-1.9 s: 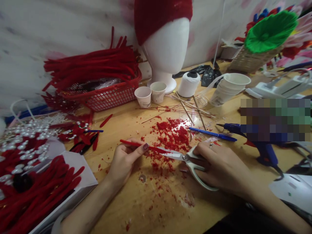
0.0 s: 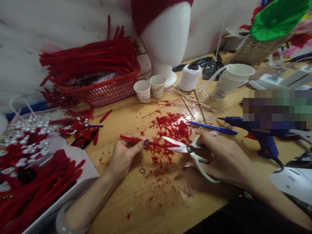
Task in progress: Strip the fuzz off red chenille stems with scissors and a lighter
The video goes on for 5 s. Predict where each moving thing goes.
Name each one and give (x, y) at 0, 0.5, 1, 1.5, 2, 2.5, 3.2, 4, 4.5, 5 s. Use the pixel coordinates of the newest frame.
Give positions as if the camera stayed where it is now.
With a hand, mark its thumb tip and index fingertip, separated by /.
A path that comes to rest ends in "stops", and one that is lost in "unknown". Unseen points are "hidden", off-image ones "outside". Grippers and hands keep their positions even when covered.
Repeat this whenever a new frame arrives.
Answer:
white-handled scissors: (189, 150) (186, 154) (187, 153) (186, 154) (187, 154) (189, 155) (189, 157) (189, 155) (191, 153) (205, 144)
short red chenille stem: (145, 142) (146, 145) (146, 145) (147, 145) (148, 145) (148, 145) (148, 146) (147, 146) (146, 144) (136, 138)
left hand: (149, 141)/(146, 141) (152, 144)/(148, 142) (150, 145)/(147, 143) (151, 146)/(147, 143) (151, 144)/(147, 142) (153, 145)/(148, 143) (152, 146)/(147, 144) (151, 146)/(145, 144) (151, 145)/(146, 142) (145, 140)/(141, 134)
right hand: (192, 156)/(201, 152) (189, 162)/(199, 156) (192, 162)/(199, 156) (193, 162)/(198, 157) (193, 159)/(201, 158) (193, 165)/(204, 159) (193, 164)/(204, 160) (193, 162)/(203, 159) (193, 157)/(204, 158) (198, 150)/(207, 146)

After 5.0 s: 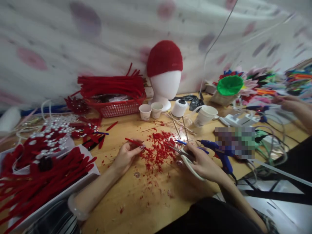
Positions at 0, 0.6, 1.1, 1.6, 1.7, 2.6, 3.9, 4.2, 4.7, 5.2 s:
white-handled scissors: (184, 155) (171, 139) (174, 145) (178, 145) (178, 145) (184, 143) (172, 158) (171, 158) (171, 156) (176, 162)
short red chenille stem: (138, 144) (128, 146) (132, 145) (133, 145) (133, 145) (134, 146) (139, 148) (139, 148) (140, 150) (142, 151)
left hand: (144, 147)/(142, 142) (131, 146)/(130, 141) (134, 146)/(131, 140) (134, 148)/(132, 141) (134, 149)/(132, 141) (136, 148)/(128, 135) (139, 148)/(134, 144) (139, 148)/(134, 145) (144, 152)/(139, 149) (146, 152)/(140, 151)
right hand: (180, 159)/(186, 157) (172, 135)/(165, 138) (181, 142)/(174, 143) (180, 139)/(178, 146) (180, 139)/(178, 146) (189, 133)/(182, 146) (168, 163)/(174, 161) (168, 164)/(175, 163) (175, 161)/(178, 159) (180, 166)/(183, 164)

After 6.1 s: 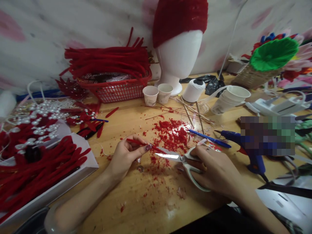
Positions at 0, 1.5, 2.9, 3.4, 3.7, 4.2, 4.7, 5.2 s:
white-handled scissors: (183, 159) (188, 158) (184, 157) (185, 159) (184, 159) (185, 159) (191, 155) (183, 159)
left hand: (151, 146)/(144, 144) (152, 147)/(143, 144) (150, 145)/(146, 146) (151, 145)/(146, 145) (151, 146)/(146, 147) (151, 145)/(147, 146) (151, 145)/(145, 144) (154, 150)/(147, 151)
right hand: (187, 164)/(193, 161) (191, 160)/(202, 163) (189, 162)/(194, 158) (188, 164)/(196, 161) (190, 163)/(196, 161) (190, 161)/(197, 161) (193, 161)/(201, 158) (186, 164)/(192, 159)

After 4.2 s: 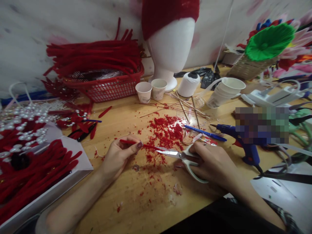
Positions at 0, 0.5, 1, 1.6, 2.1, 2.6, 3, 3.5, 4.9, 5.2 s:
white-handled scissors: (181, 155) (187, 151) (179, 156) (176, 155) (176, 155) stops
short red chenille stem: (140, 144) (139, 144) (143, 149) (143, 151) (144, 145) (143, 145) (142, 145) (143, 144) (141, 146) (142, 147)
left hand: (144, 144)/(140, 146) (144, 144)/(139, 143) (148, 149)/(141, 150) (150, 152)/(143, 153) (144, 142)/(142, 145) (144, 142)/(141, 145) (144, 142)/(141, 144) (144, 142)/(141, 144) (145, 143)/(140, 147) (145, 143)/(140, 148)
right hand: (186, 157)/(193, 156) (189, 157)/(197, 153) (182, 160)/(187, 155) (178, 159)/(186, 156) (181, 160)/(187, 156) (182, 160)/(190, 159) (181, 159)/(190, 158) (183, 157)/(192, 159) (179, 162)/(187, 158) (181, 159)/(188, 160)

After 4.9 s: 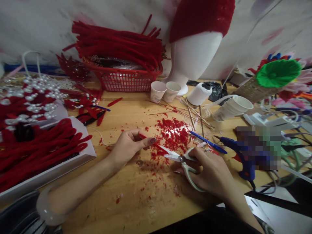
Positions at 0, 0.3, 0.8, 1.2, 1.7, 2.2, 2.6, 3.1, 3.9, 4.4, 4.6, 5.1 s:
white-handled scissors: (182, 159) (182, 159) (184, 158) (186, 158) (199, 151) (188, 141) (198, 137) (183, 151) (179, 152) stops
short red chenille stem: (153, 142) (153, 143) (154, 140) (153, 140) (152, 138) (154, 157) (149, 142) (150, 138) (156, 142) (157, 145) (157, 145) (157, 142)
left hand: (158, 140)/(150, 143) (158, 139)/(150, 144) (154, 134)/(147, 137) (156, 136)/(149, 138) (152, 133)/(145, 139) (156, 156)/(149, 154) (150, 141)/(151, 138) (149, 137)/(143, 133) (157, 142)/(148, 139) (157, 142)/(149, 143) (157, 142)/(150, 143) (157, 139)/(151, 141)
right hand: (183, 165)/(191, 163) (185, 163)/(192, 164) (187, 162)/(195, 164) (191, 161)/(198, 165) (200, 159)/(207, 153) (190, 145)/(192, 143) (196, 144)/(207, 147) (186, 160)/(190, 156) (184, 157)/(186, 154) (184, 158)/(186, 156) (183, 159)/(186, 157) (183, 158)/(187, 160)

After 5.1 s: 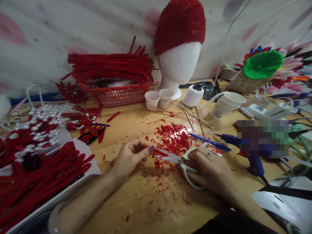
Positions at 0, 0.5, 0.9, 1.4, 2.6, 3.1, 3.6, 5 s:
white-handled scissors: (181, 160) (181, 160) (181, 160) (182, 161) (185, 159) (189, 138) (180, 139) (182, 158)
left hand: (157, 148)/(152, 151) (155, 147)/(150, 150) (152, 143)/(148, 146) (152, 144)/(149, 147) (153, 141)/(148, 145) (156, 145)/(150, 149) (159, 155)/(154, 156) (152, 144)/(146, 146)
right hand: (186, 163)/(191, 165) (185, 166)/(190, 164) (185, 166)/(192, 166) (186, 166)/(190, 165) (190, 163)/(194, 165) (195, 150)/(198, 142) (183, 129)/(172, 144) (189, 163)/(191, 161)

